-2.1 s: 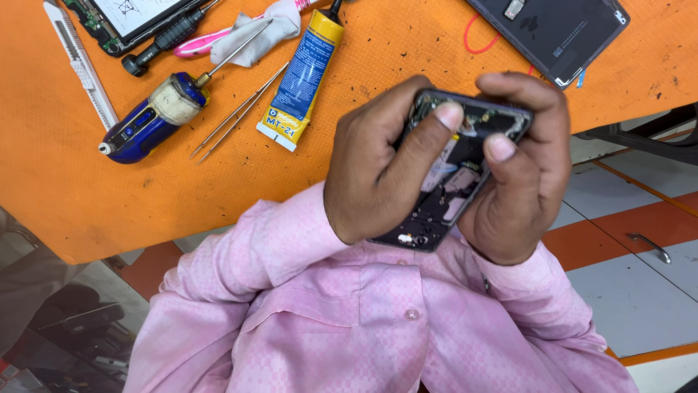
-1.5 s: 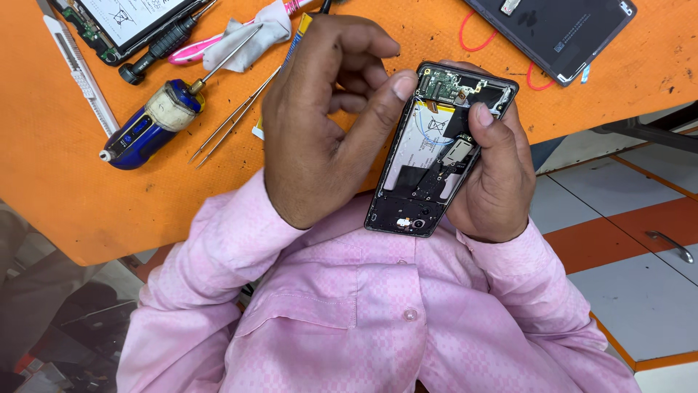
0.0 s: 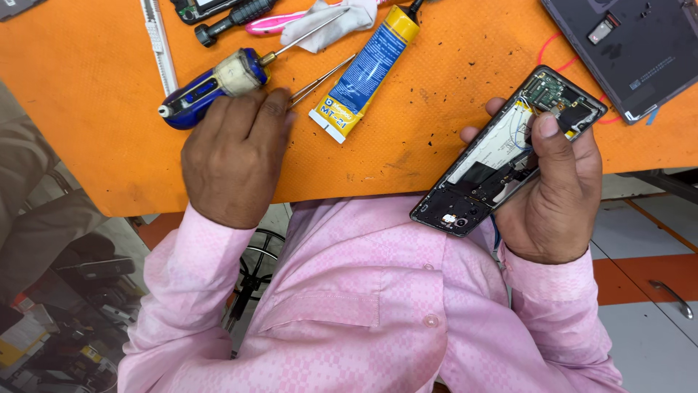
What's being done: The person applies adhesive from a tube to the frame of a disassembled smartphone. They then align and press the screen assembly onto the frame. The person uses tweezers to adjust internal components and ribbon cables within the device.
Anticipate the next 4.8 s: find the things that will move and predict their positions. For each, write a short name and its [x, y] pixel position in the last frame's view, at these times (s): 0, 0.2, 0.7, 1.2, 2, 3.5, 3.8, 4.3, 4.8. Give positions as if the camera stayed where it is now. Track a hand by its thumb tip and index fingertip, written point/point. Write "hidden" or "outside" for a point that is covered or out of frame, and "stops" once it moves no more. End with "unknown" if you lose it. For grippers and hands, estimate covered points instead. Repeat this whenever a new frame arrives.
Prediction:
disassembled black smartphone with exposed internals: [509, 151] [510, 153] [512, 155] [520, 161] [513, 175] [511, 184] stops
metal tweezers: [305, 92] [273, 115] [343, 157] [373, 153] [423, 161] [429, 180] [433, 181] [444, 183] [424, 118]
left hand: [287, 115]/[278, 97] [269, 140]/[260, 124] [400, 147]/[394, 126] [470, 148]/[457, 103] [513, 148]/[521, 121] [487, 171]/[520, 146] [475, 171]/[517, 150] [487, 165]/[526, 140] [435, 99]/[447, 85]
right hand: [548, 120]/[535, 101] [549, 121]/[537, 101] [546, 123]/[554, 100] [547, 128]/[594, 90] [552, 143]/[573, 121] [565, 143]/[559, 121] [563, 145]/[558, 125] [567, 139]/[561, 127] [564, 140]/[557, 120]

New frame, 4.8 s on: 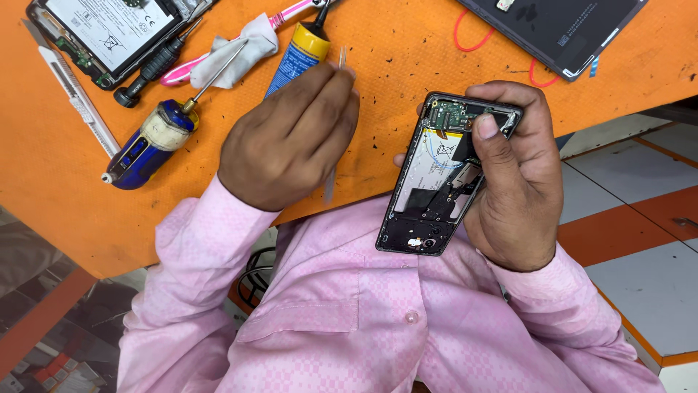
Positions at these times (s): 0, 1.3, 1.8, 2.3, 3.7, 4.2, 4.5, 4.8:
disassembled black smartphone with exposed internals: [447, 174] [439, 177] [441, 180] [442, 185] [440, 185] [439, 182] [438, 183] [440, 187]
metal tweezers: [336, 129] [330, 93] stops
left hand: [343, 108]/[347, 92] [400, 152]/[422, 114] [415, 151]/[417, 119] [404, 176]/[428, 130] [399, 169]/[425, 132] [389, 164]/[422, 128] [394, 164]/[420, 129] [398, 165]/[419, 133]
right hand: [485, 117]/[478, 97] [473, 131]/[474, 117] [477, 139]/[473, 119] [474, 142]/[469, 116] [468, 138]/[465, 121] [464, 132]/[465, 120] [467, 137]/[463, 119] [467, 138]/[461, 122]

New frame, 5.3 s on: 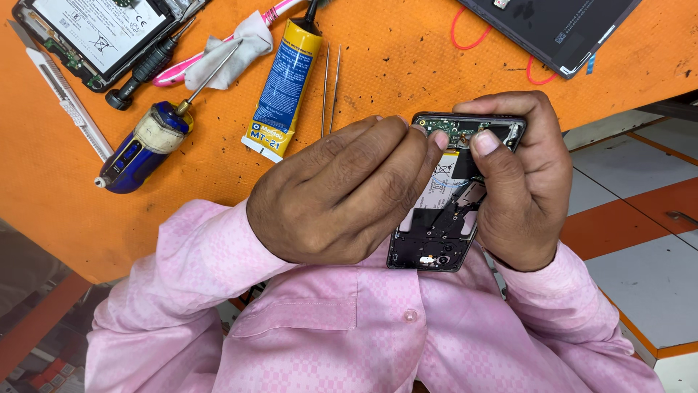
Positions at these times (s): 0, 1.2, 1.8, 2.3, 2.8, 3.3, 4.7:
disassembled black smartphone with exposed internals: [452, 190] [451, 186] [463, 171] [472, 174] [472, 173] [473, 175] [463, 180]
left hand: [407, 162]/[431, 132] [404, 152]/[432, 129] [438, 187]/[413, 131] [443, 196]/[407, 169] [447, 199]/[409, 177] [453, 199]/[414, 179] [449, 206]/[429, 182]
right hand: [481, 136]/[477, 122] [510, 144]/[498, 117] [516, 123]/[520, 111] [511, 153]/[534, 125] [509, 158]/[536, 125] [511, 157]/[531, 142] [506, 152]/[526, 128]

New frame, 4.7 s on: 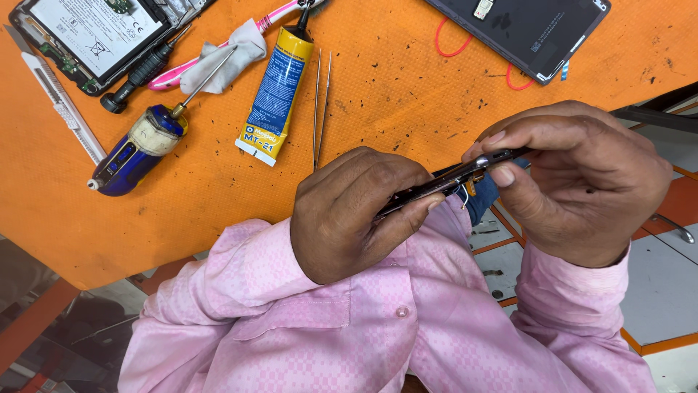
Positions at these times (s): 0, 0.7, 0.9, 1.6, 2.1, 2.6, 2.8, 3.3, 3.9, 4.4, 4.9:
disassembled black smartphone with exposed internals: [453, 179] [460, 182] [461, 182] [468, 185] [469, 187] [475, 191] [477, 192] [483, 182] [489, 175] [490, 176] [490, 166]
left hand: [440, 204]/[421, 181] [434, 199]/[419, 165] [437, 196]/[423, 164] [414, 149]/[404, 120] [436, 150]/[444, 125] [428, 175]/[469, 147] [427, 177]/[457, 147] [455, 214]/[441, 186] [458, 203]/[438, 175] [458, 200]/[438, 178] [460, 197]/[433, 182]
right hand: [491, 152]/[508, 130] [490, 140]/[486, 130] [490, 136]/[488, 133] [495, 165]/[466, 126] [486, 174]/[467, 141] [485, 181]/[478, 138] [487, 184]/[477, 140] [525, 193]/[510, 151] [489, 183]/[518, 160] [490, 183]/[523, 156] [492, 171]/[518, 152]

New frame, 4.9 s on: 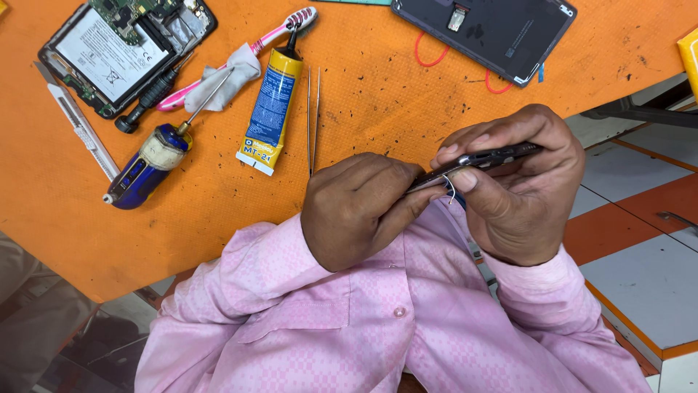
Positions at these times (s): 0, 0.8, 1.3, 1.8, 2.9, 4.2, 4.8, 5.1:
disassembled black smartphone with exposed internals: [464, 167] [462, 172] [458, 172] [440, 183] [434, 187] [367, 190] [386, 187] [369, 182]
left hand: [440, 198]/[414, 185] [443, 207]/[420, 185] [439, 205]/[418, 186] [413, 214]/[394, 194] [417, 217]/[396, 196] [358, 195]/[343, 186] [377, 187]/[356, 186] [359, 188]/[342, 184]
right hand: [463, 171]/[488, 152] [476, 166]/[500, 137] [476, 166]/[502, 148] [463, 183]/[482, 124] [465, 180]/[545, 103] unknown

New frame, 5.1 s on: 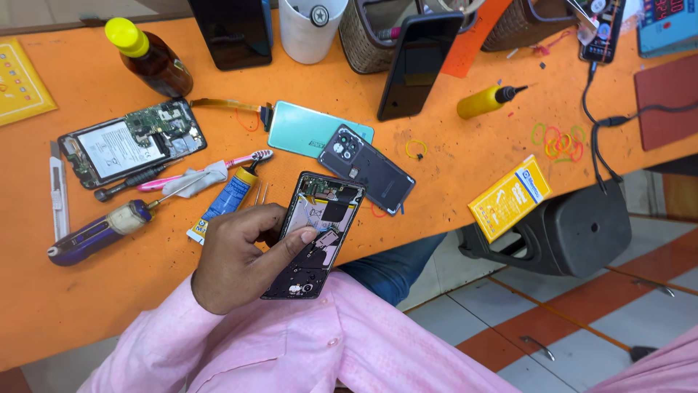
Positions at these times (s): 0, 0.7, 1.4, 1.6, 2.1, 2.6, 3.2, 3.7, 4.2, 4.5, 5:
disassembled black smartphone with exposed internals: [313, 235] [315, 227] [335, 251] [338, 255] [341, 265] [342, 261] [376, 229] [314, 221] [315, 232] [311, 232] [305, 228]
left hand: [307, 236]/[295, 237] [305, 234]/[281, 245] [318, 272]/[306, 244] [302, 257]/[282, 232] [315, 242]/[309, 240] [312, 251]/[281, 231] [261, 239]/[264, 226] [252, 242]/[255, 227] [255, 230]/[256, 217] [268, 219]/[266, 203] [250, 238]/[239, 228]
right hand: [523, 102]/[558, 84] [468, 159]/[499, 132] [353, 239]/[323, 208] [356, 244]/[329, 214] [354, 259]/[337, 231] [358, 254]/[335, 223] [388, 212]/[380, 200] [316, 203]/[325, 192] [317, 213]/[336, 210] [313, 218]/[340, 216] [310, 216]/[324, 208]

